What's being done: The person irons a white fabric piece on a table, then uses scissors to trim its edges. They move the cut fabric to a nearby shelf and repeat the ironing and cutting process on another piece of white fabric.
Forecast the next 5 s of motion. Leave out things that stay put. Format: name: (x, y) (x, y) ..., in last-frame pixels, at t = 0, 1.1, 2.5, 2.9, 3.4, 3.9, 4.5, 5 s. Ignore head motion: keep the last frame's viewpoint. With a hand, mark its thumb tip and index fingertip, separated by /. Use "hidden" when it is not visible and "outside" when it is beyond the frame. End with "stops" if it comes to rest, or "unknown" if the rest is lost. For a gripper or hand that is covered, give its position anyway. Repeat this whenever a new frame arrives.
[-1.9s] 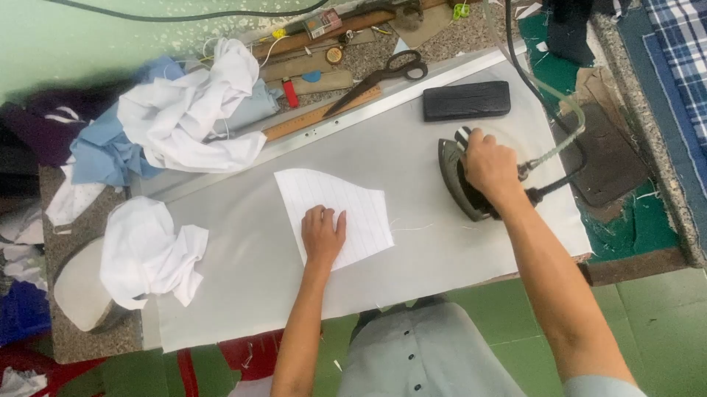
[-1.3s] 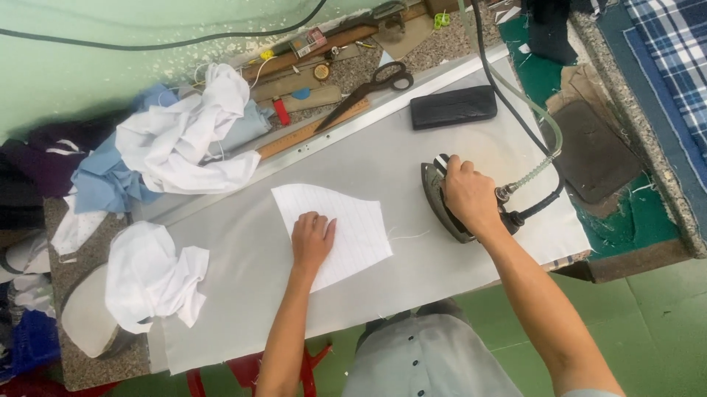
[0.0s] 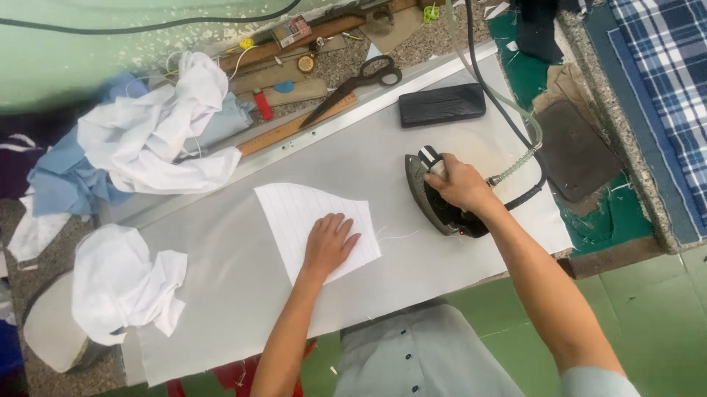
steam iron: (444, 195) (370, 241) (477, 189) (444, 193) (423, 187) (424, 187) (352, 252) (313, 274)
black rectangular pressing block: (442, 105) (442, 105) (336, 185) (229, 282) (224, 290) stops
left hand: (357, 235)/(350, 223) (327, 225)/(316, 195) (347, 210)/(328, 186) (256, 288)/(223, 284) (360, 232)/(349, 226) (349, 237)/(340, 222) (334, 293)/(306, 283) (253, 301)/(223, 299)
right hand: (426, 180)/(443, 160) (353, 219)/(369, 227) (489, 225)/(496, 174) (437, 190)/(450, 172) (413, 183)/(426, 169) (406, 178)/(422, 162) (331, 279)/(324, 254) (289, 304)/(285, 280)

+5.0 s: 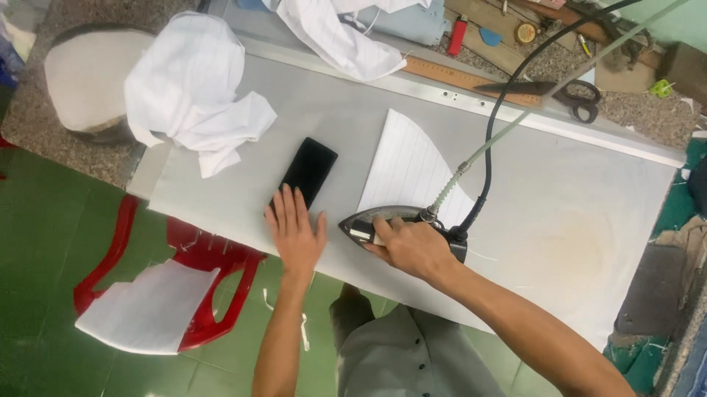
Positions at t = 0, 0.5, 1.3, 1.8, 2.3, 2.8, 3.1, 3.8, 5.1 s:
steam iron: (398, 233) (518, 261) (564, 260) (564, 260) (564, 260) (558, 256) (547, 255) (544, 267) (408, 237)
black rectangular pressing block: (304, 179) (304, 179) (284, 163) (281, 122) stops
left hand: (322, 212)/(299, 190) (361, 200)/(358, 183) (322, 172)/(322, 150) (357, 134)/(362, 117) (356, 136)/(361, 120) (404, 238)/(396, 228) (425, 266)/(429, 252) (338, 229)/(342, 217) (292, 195)/(280, 173)
right hand: (372, 247)/(378, 221) (524, 248)/(544, 243) (493, 208)/(509, 200) (422, 126)/(437, 132) (408, 157)/(413, 162) (569, 256)/(605, 248) (565, 248)/(598, 240) (557, 242)/(576, 243) (379, 252)/(395, 237)

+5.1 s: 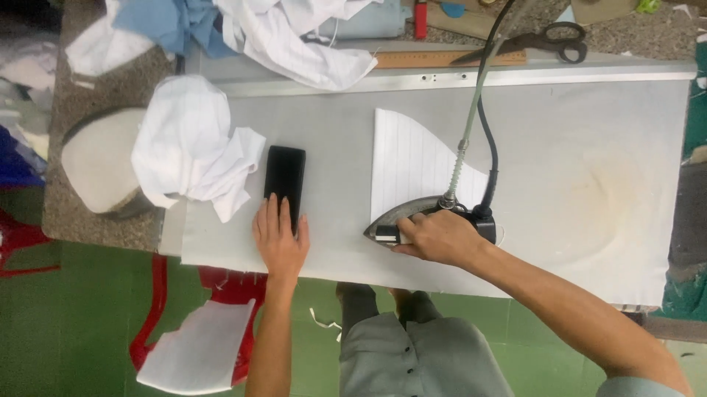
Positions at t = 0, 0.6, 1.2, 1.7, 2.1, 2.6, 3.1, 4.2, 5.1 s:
steam iron: (425, 226) (407, 222) (399, 214) (394, 199) (395, 196) (390, 154) (389, 142) (538, 187) (542, 209)
black rectangular pressing block: (283, 187) (283, 187) (283, 187) (283, 187) (283, 187) (283, 187) (292, 161) (372, 136) (286, 149)
left hand: (303, 216)/(286, 199) (367, 165)/(385, 142) (361, 162)/(381, 140) (362, 154)/(380, 126) (365, 148)/(380, 121) (323, 148)/(317, 116) (316, 170)/(287, 145) (387, 152)/(381, 125) (388, 202)/(379, 177)
right hand: (397, 249)/(409, 230) (390, 199)/(414, 207) (379, 187)/(404, 195) (376, 169)/(400, 174) (376, 167)/(400, 174) (375, 113)/(396, 132) (368, 116)/(390, 120) (540, 227)/(565, 190) (546, 184)/(573, 176)

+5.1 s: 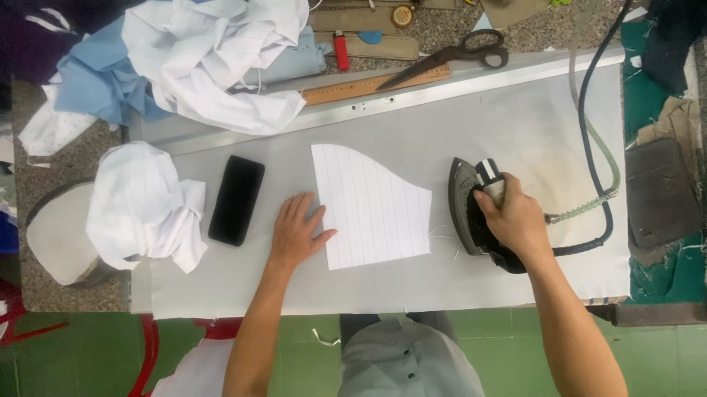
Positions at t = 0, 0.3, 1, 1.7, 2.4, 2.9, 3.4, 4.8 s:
steam iron: (488, 213) (487, 212) (379, 225) (336, 226) (336, 269) (427, 273) (390, 199) (556, 206)
black rectangular pressing block: (235, 200) (235, 200) (235, 200) (230, 177) (318, 184) (331, 244) (312, 219) (495, 146)
left hand: (335, 230)/(323, 207) (300, 215)/(285, 198) (320, 237)/(325, 213) (254, 185)/(234, 151) (327, 207)/(347, 199) (339, 269)/(359, 264) (328, 208)/(306, 191) (516, 138)/(505, 127)
right hand: (475, 195)/(504, 180) (479, 191)/(504, 182) (363, 209)/(392, 204) (311, 206)/(334, 212) (305, 261)/(329, 264) (411, 263)/(437, 262) (361, 195)/(384, 187) (550, 197)/(566, 190)

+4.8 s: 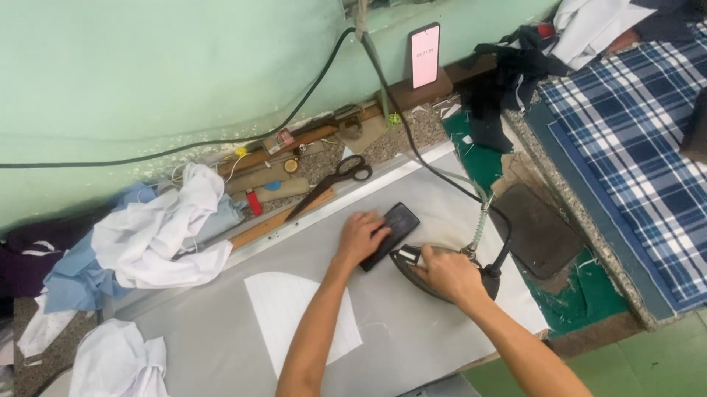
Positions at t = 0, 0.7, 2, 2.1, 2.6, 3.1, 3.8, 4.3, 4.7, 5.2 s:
steam iron: (436, 272) (422, 235) (411, 247) stops
black rectangular pressing block: (387, 235) (382, 209) stops
large dark tailor's scissors: (329, 182) (311, 188) (397, 396) outside outside (373, 393) (372, 393) (374, 392) (372, 392) (368, 383)
left hand: (390, 228)/(385, 220) (310, 195)/(301, 196) (337, 363)/(324, 351) (337, 363)/(324, 355) (341, 348)/(337, 338) (351, 350)/(348, 344) stops
right hand: (417, 271)/(429, 261) (399, 238)/(410, 228) outside outside outside outside outside outside outside outside

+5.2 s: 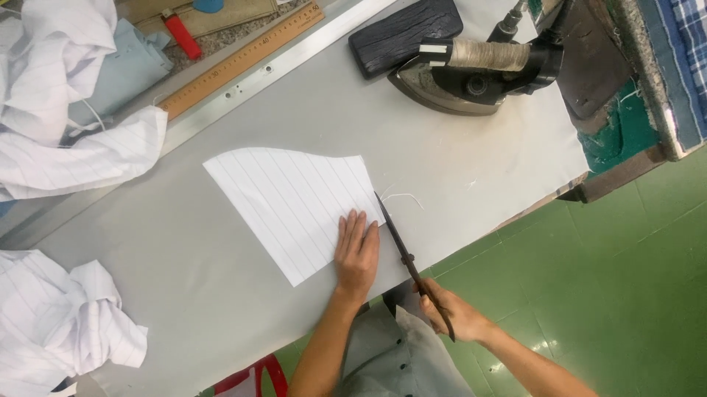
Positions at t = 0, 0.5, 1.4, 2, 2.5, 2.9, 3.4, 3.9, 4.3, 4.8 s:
large dark tailor's scissors: (407, 259) (402, 253) (393, 236) (393, 235) (388, 223) (465, 169) (448, 48) (442, 108) (446, 150) (453, 159)
left hand: (376, 227)/(375, 224) (378, 231)/(376, 223) (376, 230)/(374, 224) (376, 230)/(374, 224) (375, 230)/(377, 223) (386, 230)/(380, 225) (389, 207)/(372, 193) (467, 206)/(447, 201) (409, 211)/(378, 219) (416, 199)/(365, 204)
right hand: (421, 299)/(409, 299) (407, 294)/(408, 299) (396, 275)/(394, 277) (396, 273)/(390, 277) (387, 258)/(388, 265) (452, 202)/(474, 178) (505, 51)/(484, 24) (492, 138)/(466, 112) (494, 158)/(478, 158) (492, 166)/(489, 177)

